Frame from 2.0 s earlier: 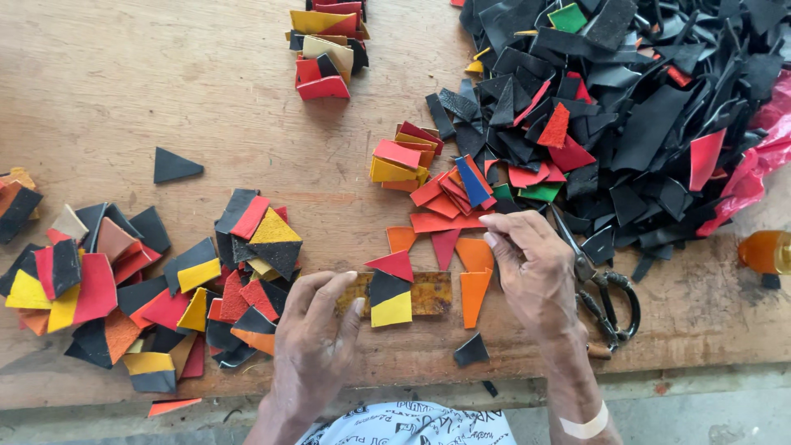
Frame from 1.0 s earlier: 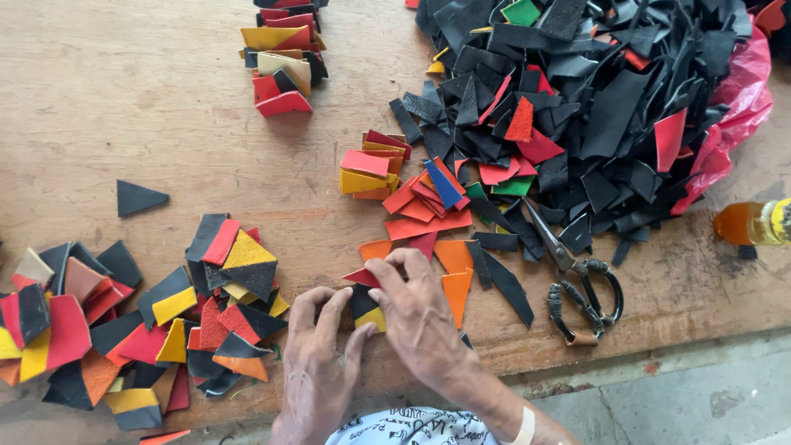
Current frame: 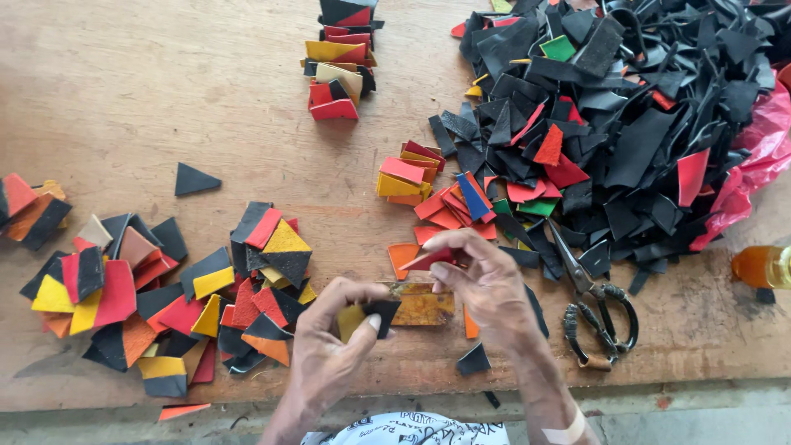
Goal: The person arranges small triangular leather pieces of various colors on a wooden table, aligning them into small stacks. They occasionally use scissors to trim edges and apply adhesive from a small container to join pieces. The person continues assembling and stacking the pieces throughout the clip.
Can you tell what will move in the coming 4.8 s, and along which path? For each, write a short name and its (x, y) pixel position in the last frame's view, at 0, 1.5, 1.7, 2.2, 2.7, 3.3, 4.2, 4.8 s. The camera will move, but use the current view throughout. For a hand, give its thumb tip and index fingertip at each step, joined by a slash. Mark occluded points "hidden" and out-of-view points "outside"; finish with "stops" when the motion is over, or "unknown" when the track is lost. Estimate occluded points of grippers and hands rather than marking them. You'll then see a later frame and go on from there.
yellow and black four-sided leather piece: (368, 319) (318, 83) (325, 96) stops
red triangular leather piece: (429, 260) (319, 107) (325, 121) stops
yellow and black triangular leather piece: (287, 251) (287, 251) (287, 251) (287, 231) (371, 302) (397, 322) stops
left hand: (377, 321)/(384, 297) (331, 324)/(319, 286) (326, 321)/(319, 290) (311, 323)/(308, 311) (310, 305)/(294, 272) (357, 337)/(351, 273) (363, 320)/(369, 278) (360, 315)/(370, 281)
right hand: (430, 271)/(431, 247) (321, 111)/(315, 62) (303, 117)/(301, 55) (280, 249)/(272, 225) (376, 297)/(365, 263) (405, 347)/(409, 298) (497, 273)/(492, 252) (436, 279)/(459, 240)

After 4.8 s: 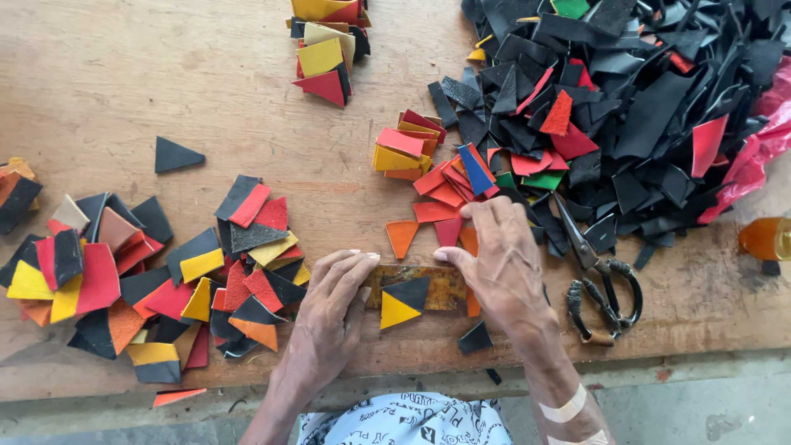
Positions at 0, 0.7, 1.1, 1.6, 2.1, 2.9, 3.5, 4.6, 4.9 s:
dark red leather piece: (447, 231) (447, 231) (447, 231) (447, 231) (478, 236) (401, 267) (398, 271) (391, 265) (392, 266)
long red-orange leather strip: (438, 211) (421, 226) (431, 234) (448, 227) (428, 215) stops
left hand: (362, 292)/(372, 257) (396, 340)/(389, 294) (394, 301)/(399, 253) (398, 258)/(414, 214) (392, 248)/(408, 229) (388, 331)/(375, 294) (398, 330)/(406, 291) (399, 323)/(400, 289) (396, 321)/(399, 287)
right hand: (441, 254)/(465, 214) (439, 247)/(437, 223) (439, 256)/(434, 235) (460, 240)/(466, 218) (482, 233)/(484, 216) (399, 256)/(393, 235) (420, 276)/(412, 259) (400, 262)/(412, 256) (417, 256)/(405, 251)

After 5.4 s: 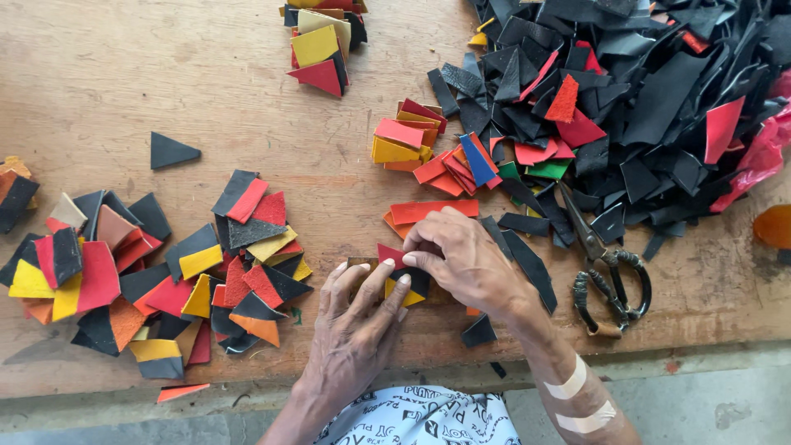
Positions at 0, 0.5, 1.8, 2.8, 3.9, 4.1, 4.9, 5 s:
dark red leather piece: (392, 257) (407, 244) (434, 230) (408, 262) (400, 258) (405, 244) stops
left hand: (402, 315)/(406, 281) (399, 321)/(398, 295) (406, 326)/(407, 287) (402, 323)/(399, 293) (403, 298)/(382, 273) (413, 309)/(385, 270) (413, 313)/(392, 269) (409, 309)/(392, 269)
right hand: (406, 260)/(414, 252) (431, 242)/(423, 233) (444, 230)/(443, 218) (417, 257)/(411, 247) (416, 264)/(410, 245) (415, 258)/(417, 238) (419, 248)/(414, 231) (420, 247)/(415, 230)

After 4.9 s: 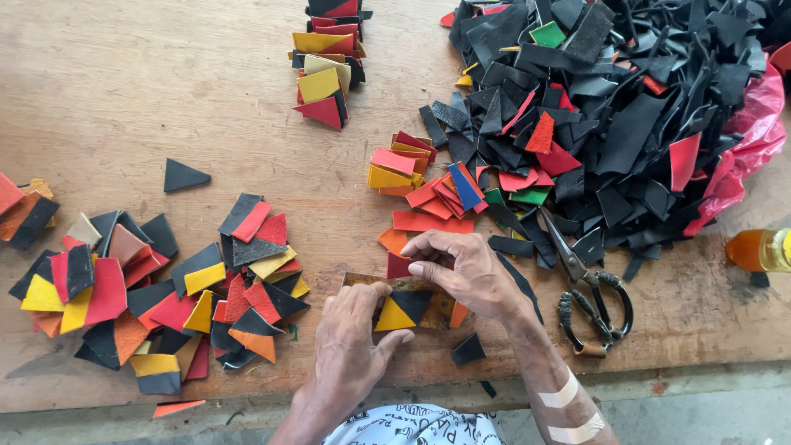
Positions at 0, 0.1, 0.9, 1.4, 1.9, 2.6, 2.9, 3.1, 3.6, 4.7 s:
yellow and black triangular leather piece: (402, 310) (403, 310) (380, 301) (379, 305) (375, 289) (364, 176) (324, 111) (320, 96) stops
dark red leather piece: (399, 266) (399, 265) (406, 255) (407, 273) (393, 307) (346, 191) (314, 129) (313, 119) (319, 124) (319, 124)
black and red rectangular leather piece: (246, 218) (246, 218) (246, 218) (246, 218) (246, 218) (246, 218) (246, 218) (246, 218) (251, 218) (402, 304)
left hand: (407, 333)/(387, 291) (403, 330)/(387, 291) (370, 309)/(366, 288) (370, 305)/(372, 279) (364, 285)/(369, 269) (330, 290)/(299, 265) (336, 299)/(332, 276) (336, 303)/(333, 278) (318, 288)/(312, 264) (367, 327)/(365, 272)
right hand: (412, 271)/(408, 256) (413, 270)/(408, 255) (418, 263)/(412, 246) (417, 272)/(407, 258) (403, 305)/(397, 269) (354, 206)/(360, 177) (311, 131)/(323, 98) (314, 127)/(321, 71) (256, 225)/(234, 202) (408, 330)/(411, 286)

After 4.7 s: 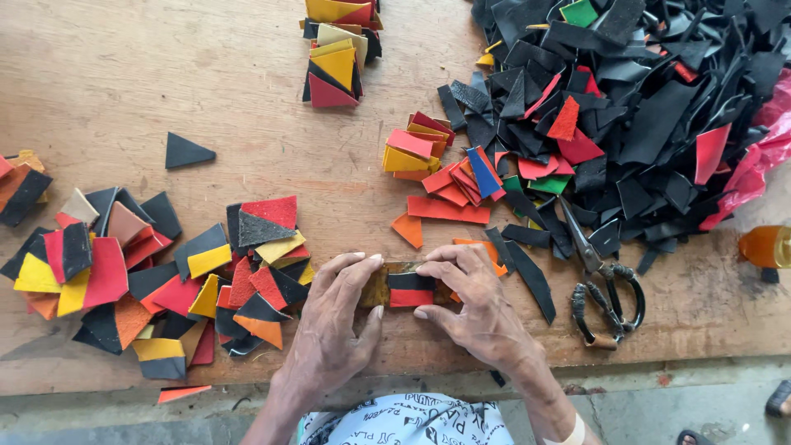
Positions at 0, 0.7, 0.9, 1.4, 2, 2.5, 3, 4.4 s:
long tapered orange leather piece: (457, 297) (457, 297) (457, 297) (493, 272) (458, 271) (485, 265) (425, 259) (414, 262)
glue-stained rectangular plate: (398, 274) (398, 274) (398, 274) (428, 274) (421, 285) (422, 285) (427, 285) (441, 285)
left hand: (376, 312)/(376, 256) (403, 321)/(395, 266) (405, 321)/(399, 271) (403, 319)/(400, 280) (376, 313)/(393, 273) (392, 324)/(394, 274) (395, 323)/(390, 281) (393, 319)/(385, 274)
right hand: (418, 316)/(423, 271) (503, 281)/(502, 248) (494, 277)/(501, 249) (492, 276)/(497, 264) (459, 261)/(454, 241) (481, 249)/(479, 228) (415, 250)/(408, 231) (425, 327)/(438, 252)

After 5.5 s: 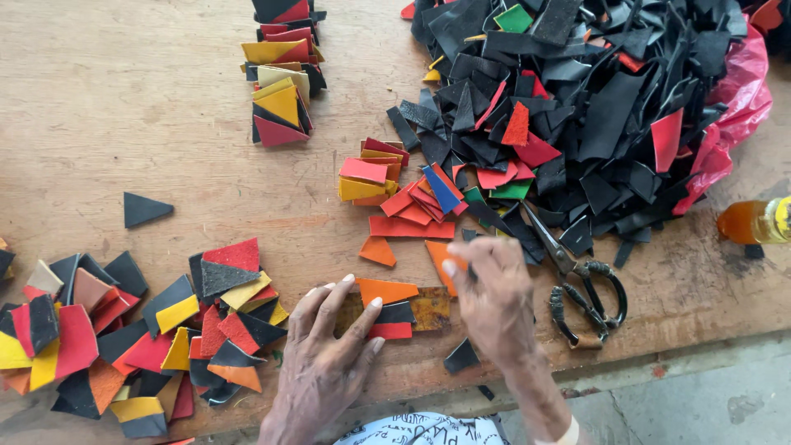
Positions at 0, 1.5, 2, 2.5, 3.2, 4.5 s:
long tapered orange leather piece: (386, 292) (389, 281) (466, 195) stops
short red-orange leather piece: (398, 200) (398, 200) (405, 248) (377, 296) (377, 297) (387, 295)
left hand: (377, 344)/(376, 305) (378, 351)/(377, 324) (379, 353)/(379, 326) (378, 350)/(377, 324) (380, 351)/(369, 329) (340, 344)/(313, 321)
right hand: (444, 267)/(450, 249) (403, 292)/(417, 279) (420, 248)/(425, 227) (395, 286)/(395, 274) (394, 292)/(388, 278) (445, 256)/(442, 241)

